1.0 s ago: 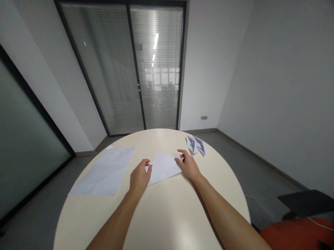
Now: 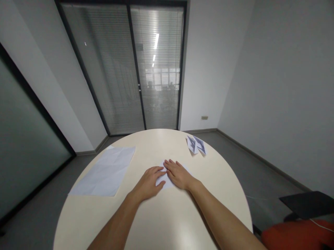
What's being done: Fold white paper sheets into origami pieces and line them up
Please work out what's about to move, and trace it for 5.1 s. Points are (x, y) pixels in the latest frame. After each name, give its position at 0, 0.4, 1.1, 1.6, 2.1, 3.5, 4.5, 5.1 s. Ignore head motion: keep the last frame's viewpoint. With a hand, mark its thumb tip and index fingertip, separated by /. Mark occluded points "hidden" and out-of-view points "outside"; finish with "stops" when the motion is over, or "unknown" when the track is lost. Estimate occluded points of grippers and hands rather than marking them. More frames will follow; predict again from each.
folded white origami paper: (166, 178) (167, 180) (168, 180) (167, 178) (167, 176) (163, 170) stops
left hand: (163, 182)/(167, 173) (164, 184)/(167, 177) (163, 184)/(168, 178) (166, 188)/(166, 176) (166, 187)/(166, 172) (160, 176)/(158, 166) (153, 171)/(153, 166) (151, 170)/(151, 163)
right hand: (167, 172)/(163, 164) (170, 174)/(162, 165) (171, 171)/(164, 164) (171, 168)/(167, 163) (171, 168)/(167, 163) (170, 170)/(167, 166) (174, 166)/(174, 162) (174, 166)/(174, 161)

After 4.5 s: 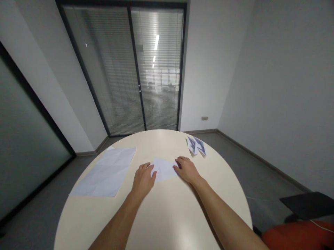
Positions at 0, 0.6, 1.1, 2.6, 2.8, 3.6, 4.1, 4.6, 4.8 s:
left hand: (154, 172)/(154, 166) (152, 170)/(152, 164) (151, 170)/(152, 164) (147, 170)/(146, 167) (145, 171)/(143, 170) stops

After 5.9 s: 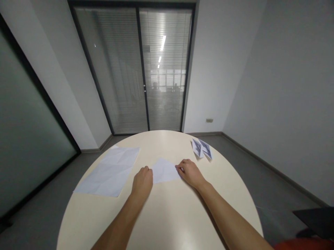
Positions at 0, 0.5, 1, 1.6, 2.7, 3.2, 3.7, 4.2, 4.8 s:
left hand: (148, 173)/(151, 177) (160, 178)/(152, 172) (157, 177)/(154, 174) (157, 177)/(154, 175) (151, 176)/(154, 173) (152, 175)/(154, 172) (150, 173)/(152, 165) (150, 173)/(153, 166) (166, 182)/(169, 175)
right hand: (178, 167)/(175, 169) (169, 177)/(170, 163) (170, 178)/(171, 164) (172, 178)/(171, 166) (181, 173)/(175, 166) (182, 173)/(179, 174) (182, 169)/(180, 163) (182, 168)/(181, 159) (182, 169)/(177, 167)

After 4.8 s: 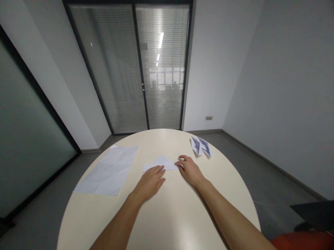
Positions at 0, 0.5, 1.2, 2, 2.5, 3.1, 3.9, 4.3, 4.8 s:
folded white origami paper: (163, 163) (164, 162) (163, 166) (165, 172) (165, 171) (166, 171) (170, 168) (166, 165) (166, 163)
left hand: (163, 178)/(166, 171) (166, 179)/(167, 170) (162, 176)/(162, 168) (161, 178)/(164, 170) (167, 181)/(165, 170) (166, 180)/(167, 170) (164, 173)/(168, 172) (157, 166)/(159, 166) (153, 169)/(154, 164)
right hand: (180, 165)/(175, 164) (171, 176)/(167, 165) (173, 177)/(172, 180) (172, 176)/(167, 172) (172, 177)/(165, 171) (171, 174)/(167, 166) (177, 169)/(172, 166) (176, 164)/(176, 165) (181, 164)/(177, 158)

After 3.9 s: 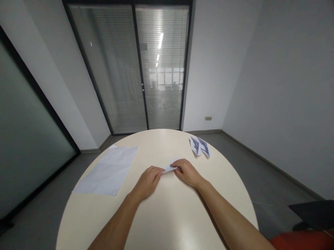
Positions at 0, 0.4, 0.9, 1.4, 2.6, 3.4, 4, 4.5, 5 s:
left hand: (162, 173)/(167, 173) (155, 167)/(158, 166) (152, 169)/(153, 165) (150, 170)/(151, 167) (152, 173)/(153, 174) (152, 171)/(153, 169) stops
right hand: (176, 169)/(170, 167) (174, 164)/(174, 165) (179, 165)/(176, 158) (181, 165)/(180, 164) (176, 168)/(176, 169) (176, 166)/(176, 168) stops

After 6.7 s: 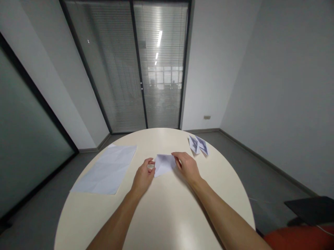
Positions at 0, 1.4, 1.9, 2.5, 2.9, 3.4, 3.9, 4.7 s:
folded white origami paper: (164, 164) (163, 169) (163, 171) (167, 174) (167, 175) (167, 176) (165, 174) (165, 172)
left hand: (153, 168)/(153, 160) (159, 173)/(161, 165) (160, 176)/(163, 166) (162, 181)/(167, 176) (161, 181)/(167, 176) (161, 182)/(166, 174) (161, 180)/(165, 173) (163, 178)/(165, 171)
right hand: (176, 158)/(171, 156) (166, 179)/(162, 169) (164, 181)/(163, 165) (167, 183)/(163, 164) (167, 178)/(164, 165) (170, 174)/(166, 163) (168, 175)/(164, 168) (166, 175)/(164, 163)

